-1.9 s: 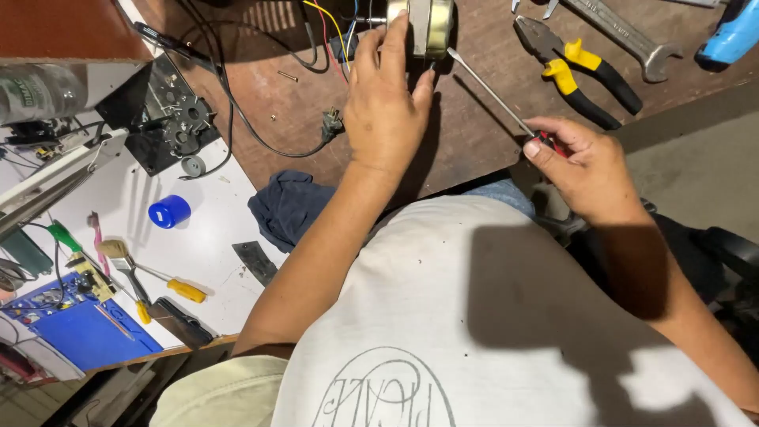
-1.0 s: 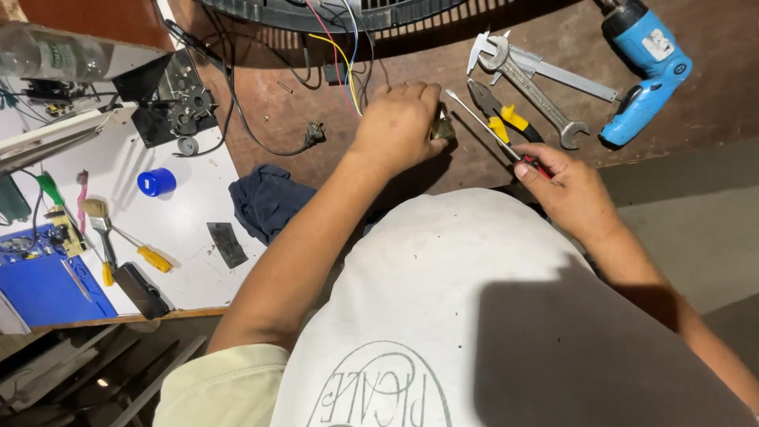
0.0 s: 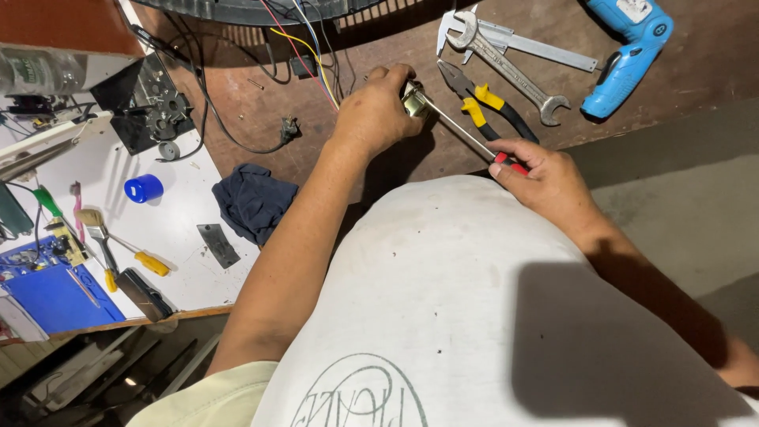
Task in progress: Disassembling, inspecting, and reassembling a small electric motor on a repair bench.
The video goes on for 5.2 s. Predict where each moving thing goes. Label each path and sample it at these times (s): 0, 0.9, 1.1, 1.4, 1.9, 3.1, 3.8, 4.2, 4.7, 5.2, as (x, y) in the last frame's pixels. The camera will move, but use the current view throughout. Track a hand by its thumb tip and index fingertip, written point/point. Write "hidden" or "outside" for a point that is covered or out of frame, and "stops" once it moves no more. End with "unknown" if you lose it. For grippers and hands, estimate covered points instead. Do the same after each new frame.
red-handled screwdriver: (482, 145) (481, 139) (481, 139) (468, 125) (481, 129) (488, 130) (492, 139) (478, 135) stops
left hand: (419, 126)/(409, 72) (421, 125)/(411, 72) (422, 126)/(410, 78) (422, 126)/(407, 82) (426, 128)/(408, 81) stops
right hand: (493, 169)/(488, 145) (498, 164)/(493, 141) (493, 166)/(486, 138) (496, 168)/(489, 131) (504, 148)/(495, 131) (496, 157)/(530, 139) (507, 153)/(496, 141) (492, 151)/(491, 142) (498, 156)/(495, 145) (496, 157)/(495, 149)

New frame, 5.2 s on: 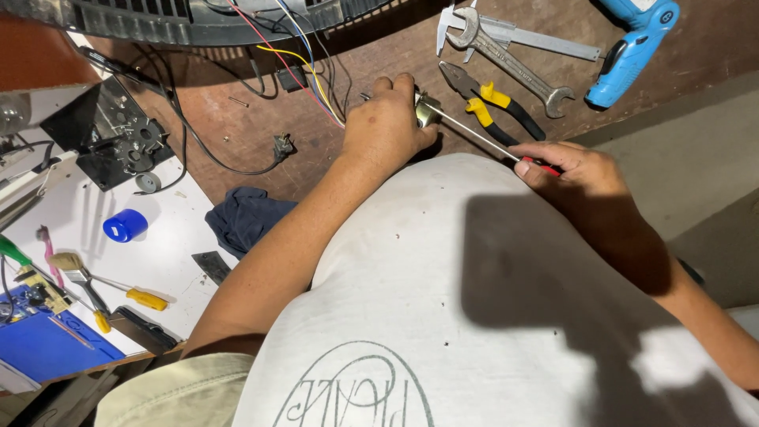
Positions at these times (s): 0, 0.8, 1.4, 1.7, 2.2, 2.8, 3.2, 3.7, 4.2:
small brass-colored electric motor: (425, 110) (424, 110) (425, 113) (423, 112) (423, 112) (409, 124) (410, 122) stops
red-handled screwdriver: (498, 147) (496, 145) (498, 134) (497, 133) (500, 124) (475, 120) (462, 112) (454, 108) (463, 108)
left hand: (435, 131)/(405, 91) (436, 130)/(405, 92) (431, 134)/(403, 94) (432, 131)/(402, 93) (432, 131)/(402, 91) (397, 94)/(395, 95) stops
right hand: (520, 169)/(511, 155) (516, 165)/(509, 149) (512, 155)/(530, 147) (515, 147)/(533, 150) (512, 147)/(551, 140) (482, 135)/(505, 133) (472, 115)/(493, 125) (460, 114)/(477, 125) (459, 117)/(481, 116)

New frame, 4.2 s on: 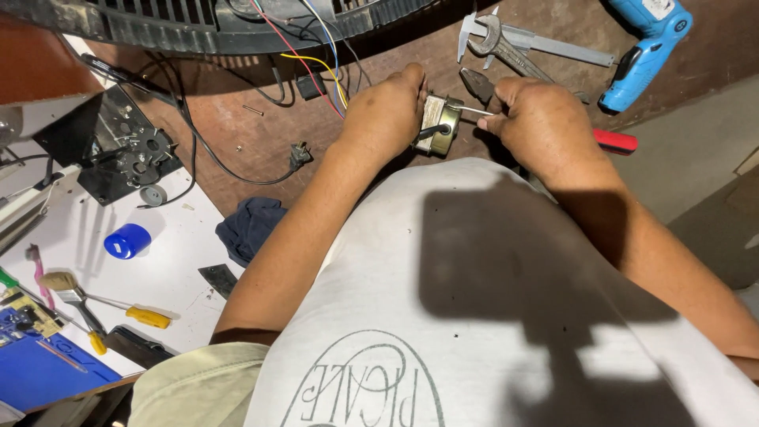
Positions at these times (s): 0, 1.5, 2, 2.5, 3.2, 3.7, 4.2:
red-handled screwdriver: (486, 114) (487, 110) (488, 110) (469, 108) (478, 91) (471, 103) (472, 120)
left hand: (419, 95)/(416, 91) (418, 98)/(420, 95) (417, 100)/(420, 89) (416, 99)/(418, 94) (418, 90)/(410, 91) (421, 89)/(418, 96) (421, 132)/(420, 130)
right hand: (482, 123)/(505, 121) (478, 121)/(501, 109) (472, 122)/(493, 102) (477, 116)/(486, 110) (474, 102)/(485, 116) (463, 116)/(475, 118) (467, 125)/(470, 114)

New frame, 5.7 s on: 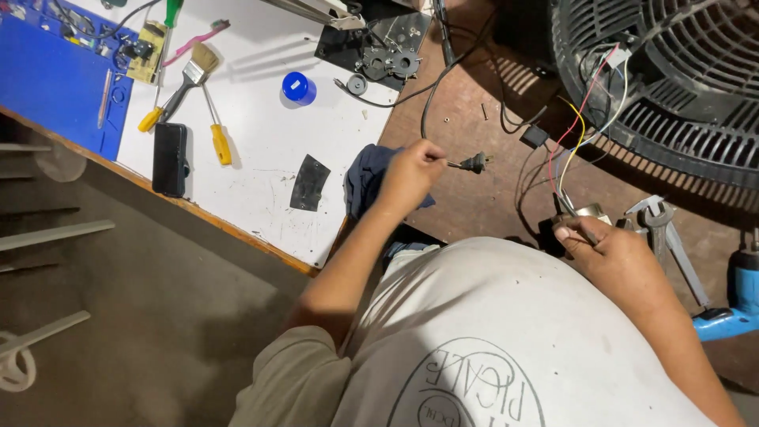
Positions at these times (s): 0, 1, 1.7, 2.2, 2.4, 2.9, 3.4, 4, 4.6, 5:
red-handled screwdriver: (586, 232) (492, 175) (518, 185) (533, 197) (531, 196) (532, 186) (537, 186) (562, 234) (595, 266) (599, 277)
dark blue cloth: (374, 180) (396, 221) (303, 209) stops
long thin screw: (453, 165) (361, 106) stops
long thin screw: (484, 111) (484, 111) (484, 111) hidden hidden hidden (509, 171) (527, 215) (564, 253) (570, 264)
left hand: (445, 162)/(445, 159) (363, 228)/(361, 222) (433, 137)/(431, 137) (470, 115)/(473, 116) (483, 108)/(487, 116) (503, 169)/(499, 168) (503, 166)/(513, 162) (521, 205)/(532, 201) (554, 246)/(561, 237) (561, 255)/(556, 246)
right hand: (563, 236)/(557, 238) (473, 176)/(481, 185) (499, 191)/(511, 196) (507, 197)/(517, 198) (506, 195)/(517, 197) (515, 187)/(517, 194) (516, 179)/(516, 182) (537, 226)/(535, 225) (575, 261)/(570, 258) (578, 272)/(573, 265)

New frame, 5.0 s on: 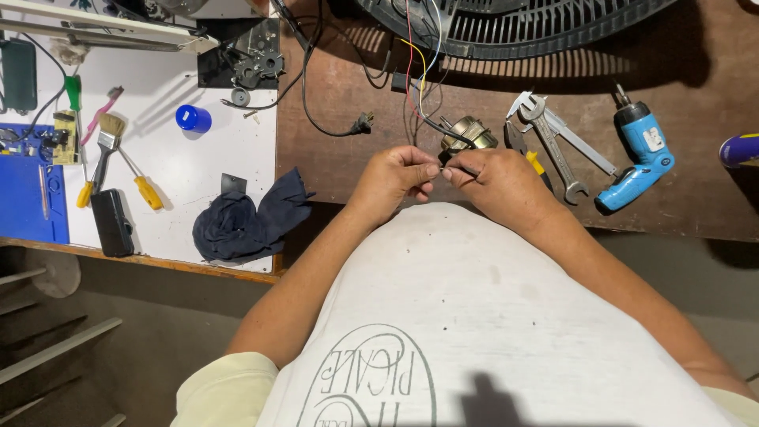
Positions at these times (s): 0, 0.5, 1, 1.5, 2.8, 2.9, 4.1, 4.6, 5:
red-handled screwdriver: (468, 171) (468, 175) (461, 174) (424, 158) (322, 116) (324, 113) (325, 111) (337, 117) (388, 132)
long thin screw: (440, 168) (435, 168) (430, 168) (392, 154) (285, 117) (286, 113) (292, 115) (307, 126) (254, 136)
left hand: (438, 167)/(437, 162) (442, 173)/(439, 166) (428, 173)/(424, 166) (392, 150)/(393, 150) (293, 122)/(292, 107) (287, 120)/(290, 107) (286, 116)/(291, 110) (302, 129)/(306, 121) (257, 146)/(254, 143)
right hand: (447, 172)/(447, 170) (444, 171)/(453, 191) (440, 172)/(447, 182) (401, 161)/(411, 156) (297, 115)/(314, 136) (301, 110)/(314, 129) (302, 108)/(316, 124) (311, 111)/(328, 135) (375, 135)/(387, 152)

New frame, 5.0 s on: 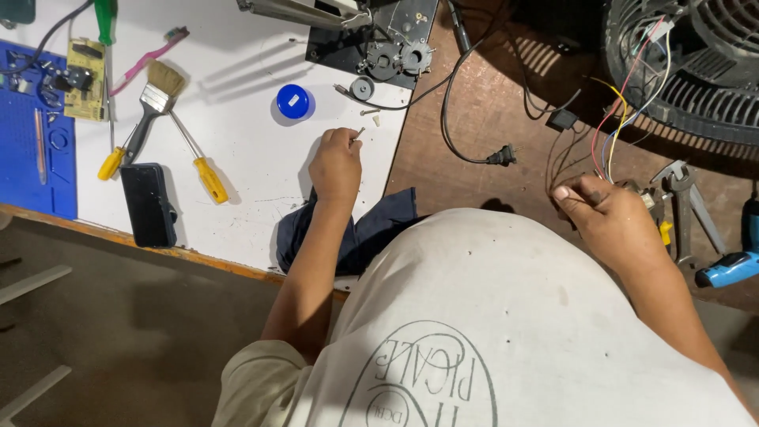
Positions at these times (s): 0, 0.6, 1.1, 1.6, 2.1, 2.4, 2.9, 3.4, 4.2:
small brass-colored electric motor: (638, 197) (638, 197) (642, 212) (583, 194) (562, 181) (563, 185) (581, 197) (552, 175) (577, 182)
red-handled screwdriver: (581, 196) (694, 297) (692, 275) (681, 271) (664, 265) (656, 261) (651, 262) (644, 267) (651, 258)
long thin screw: (359, 133) (371, 114) stops
left hand: (357, 144)/(355, 140) (525, 184)/(516, 175) (661, 234)/(658, 218) (606, 214)/(604, 180) (573, 213)/(589, 166) (573, 224)/(597, 162) (627, 222)/(612, 171) (609, 172)/(585, 151) (575, 199)/(567, 203)
right hand: (561, 193)/(569, 215) outside/(751, 245) (696, 277)/(677, 264) (684, 286)/(669, 271) (668, 284)/(651, 273) (660, 279)/(643, 271) (659, 280)/(641, 264) (652, 284)/(635, 270) (666, 278)/(650, 252)

